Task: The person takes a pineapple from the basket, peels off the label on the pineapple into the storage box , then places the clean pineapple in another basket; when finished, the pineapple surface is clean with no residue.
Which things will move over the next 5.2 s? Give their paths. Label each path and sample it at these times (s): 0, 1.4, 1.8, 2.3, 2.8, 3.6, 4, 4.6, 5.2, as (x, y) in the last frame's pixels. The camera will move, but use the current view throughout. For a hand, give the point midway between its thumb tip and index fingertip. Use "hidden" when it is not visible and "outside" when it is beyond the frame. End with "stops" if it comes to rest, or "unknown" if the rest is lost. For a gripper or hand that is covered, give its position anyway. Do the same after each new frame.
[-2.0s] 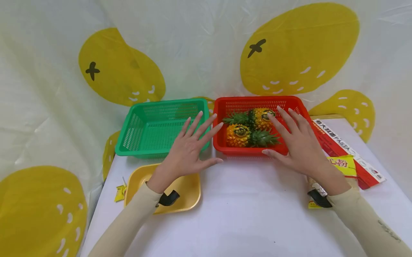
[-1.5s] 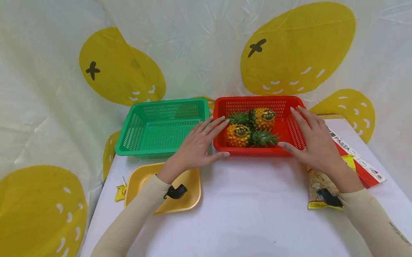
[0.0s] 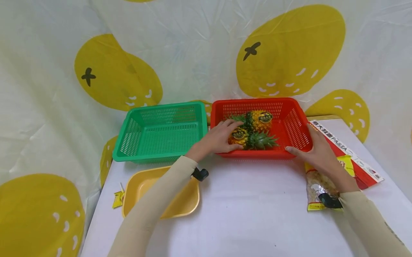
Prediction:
small pineapple: (244, 138) (245, 139) (246, 139) (246, 138) (245, 133) (254, 141) (255, 158) (254, 177) (252, 190)
black and gold oval sticker label: (238, 133) (239, 134) (239, 134) (238, 133) (236, 129) (242, 136) (242, 153) (241, 173) (242, 187)
left hand: (247, 135) (248, 139) (248, 139) (248, 139) (247, 134) (254, 142) (255, 159) (253, 177) (254, 190)

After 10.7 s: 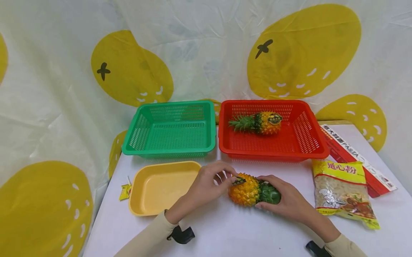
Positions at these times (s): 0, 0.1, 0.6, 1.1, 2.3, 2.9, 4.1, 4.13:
black and gold oval sticker label: (239, 181) (232, 179) (204, 171) (192, 173) (192, 185) (190, 185) hidden hidden
left hand: (239, 179) (234, 177) (208, 168) (195, 170) (193, 178) (191, 180) (222, 177) (223, 177)

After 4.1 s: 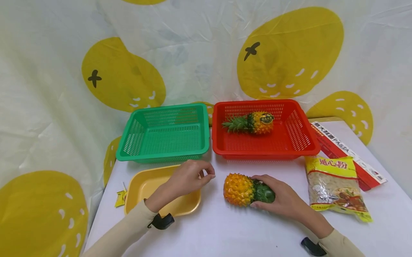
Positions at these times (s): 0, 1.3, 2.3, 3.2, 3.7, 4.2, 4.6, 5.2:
left hand: (218, 178) (253, 192) (254, 195) (254, 195) (253, 195) (253, 195) (253, 196) (251, 194)
right hand: (256, 192) (256, 192) (259, 189) (288, 158) (303, 138) (307, 135) stops

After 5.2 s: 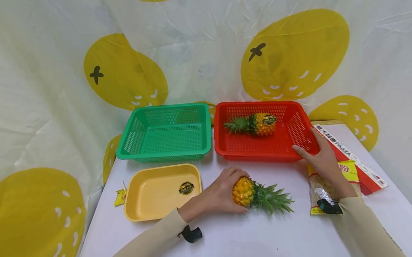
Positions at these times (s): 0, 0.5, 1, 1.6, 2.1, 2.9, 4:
small pineapple: (251, 193) (234, 174) (206, 142) (180, 119) (173, 115) (177, 122) (177, 124)
left hand: (253, 195) (236, 176) (208, 144) (182, 121) (174, 116) (178, 122) (178, 125)

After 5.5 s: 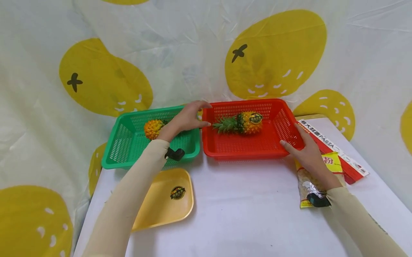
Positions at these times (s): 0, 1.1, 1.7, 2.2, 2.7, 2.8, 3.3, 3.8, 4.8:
small pineapple: (244, 123) (244, 123) (244, 123) (244, 122) (244, 122) (245, 122) (247, 118) (253, 130) (250, 165)
left hand: (215, 116) (240, 114) (249, 119) (248, 121) (249, 122) (249, 121) (251, 118) (256, 129) (252, 164)

